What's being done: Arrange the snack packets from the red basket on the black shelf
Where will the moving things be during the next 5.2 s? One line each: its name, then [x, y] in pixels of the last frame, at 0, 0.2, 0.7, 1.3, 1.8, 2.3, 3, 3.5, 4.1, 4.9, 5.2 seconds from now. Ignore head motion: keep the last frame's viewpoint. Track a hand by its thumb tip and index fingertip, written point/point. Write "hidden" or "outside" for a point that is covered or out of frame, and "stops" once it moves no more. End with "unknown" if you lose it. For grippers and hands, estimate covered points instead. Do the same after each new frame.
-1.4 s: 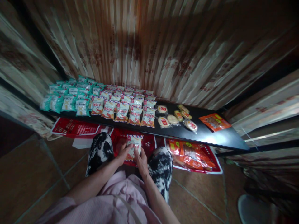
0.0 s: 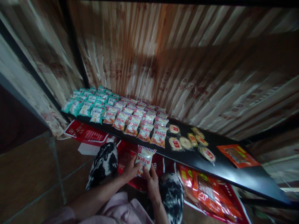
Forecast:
white and orange snack packet with striped edges: [145, 159] [145, 159] [148, 157] [151, 152] [148, 148] [146, 140] [148, 138] [149, 138] [149, 135] stops
left hand: [141, 163]/[141, 157] [140, 163]/[141, 156] [144, 160]/[143, 153] [146, 157]/[146, 150] [143, 150]/[143, 145] [141, 141]/[142, 138] [142, 139]/[143, 136] [143, 138]/[143, 136] [143, 134]/[145, 131] [143, 134]/[141, 128] [142, 135]/[141, 129]
right hand: [145, 167]/[144, 160] [145, 167]/[147, 160] [149, 164]/[150, 158] [151, 161]/[152, 154] [148, 155]/[149, 149] [147, 147]/[149, 143] [146, 145]/[148, 142] [146, 144]/[149, 142] [146, 140]/[149, 137] stops

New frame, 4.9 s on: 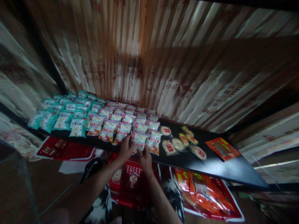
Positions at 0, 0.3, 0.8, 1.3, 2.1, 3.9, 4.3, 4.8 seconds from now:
left hand: [134, 143]/[132, 135] [133, 144]/[132, 137] [131, 148]/[130, 137] [135, 148]/[138, 141] [137, 148]/[143, 143] [139, 143]/[143, 136] stops
right hand: [140, 149]/[141, 144] [139, 148]/[141, 144] [139, 146]/[141, 142] [140, 146]/[143, 142] [150, 141]/[150, 135] [144, 110]/[142, 113] [161, 112]/[161, 110] [158, 117]/[158, 115]

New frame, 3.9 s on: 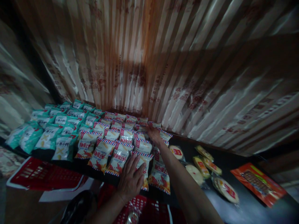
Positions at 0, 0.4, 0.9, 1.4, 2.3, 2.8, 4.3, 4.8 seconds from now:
right hand: [147, 125]/[144, 127] [168, 128]/[168, 126] [164, 135]/[165, 131] [162, 135]/[163, 133] [162, 167]/[175, 163] [160, 162]/[166, 156] [178, 138]/[167, 137] unknown

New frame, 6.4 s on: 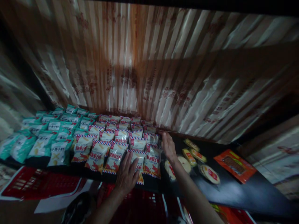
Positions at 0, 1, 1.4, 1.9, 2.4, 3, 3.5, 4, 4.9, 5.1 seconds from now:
left hand: [136, 169]/[137, 159] [136, 181]/[140, 169] [136, 179]/[142, 168] [138, 177]/[142, 166] [137, 177]/[143, 165] [138, 177]/[142, 165] [136, 177]/[144, 170] stops
right hand: [164, 134]/[157, 134] [153, 178]/[149, 170] [151, 137]/[149, 133] [139, 124]/[137, 124] [139, 125]/[136, 125] [139, 121]/[138, 122] [162, 134]/[160, 132] [151, 131]/[149, 128] [151, 128]/[149, 127] [162, 140]/[160, 136]

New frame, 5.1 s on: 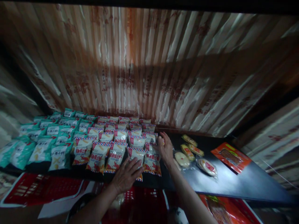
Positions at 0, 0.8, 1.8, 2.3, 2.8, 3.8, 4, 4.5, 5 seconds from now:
white and orange snack packet with striped edges: [152, 161] [152, 161] [152, 161] [152, 161] [151, 158] [154, 157] [151, 156] [150, 155] [150, 158]
left hand: [136, 175]/[144, 169] [136, 174]/[140, 165] [130, 177]/[136, 170] [132, 173]/[138, 168] [133, 172]/[139, 165] stops
right hand: [160, 138]/[158, 133] [157, 194]/[154, 184] [139, 183]/[135, 174] [139, 180]/[135, 171] [152, 165]/[157, 156] [157, 160]/[164, 150] [155, 159]/[161, 149] [154, 153]/[156, 147] [155, 150]/[154, 146]

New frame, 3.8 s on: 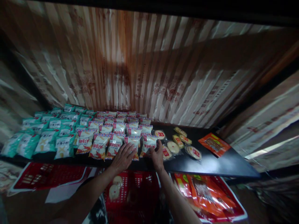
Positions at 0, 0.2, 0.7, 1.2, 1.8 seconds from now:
right hand: [152, 147]/[158, 139] [150, 147]/[155, 138] [149, 142]/[151, 137] [150, 139]/[150, 137] [153, 134]/[155, 132]

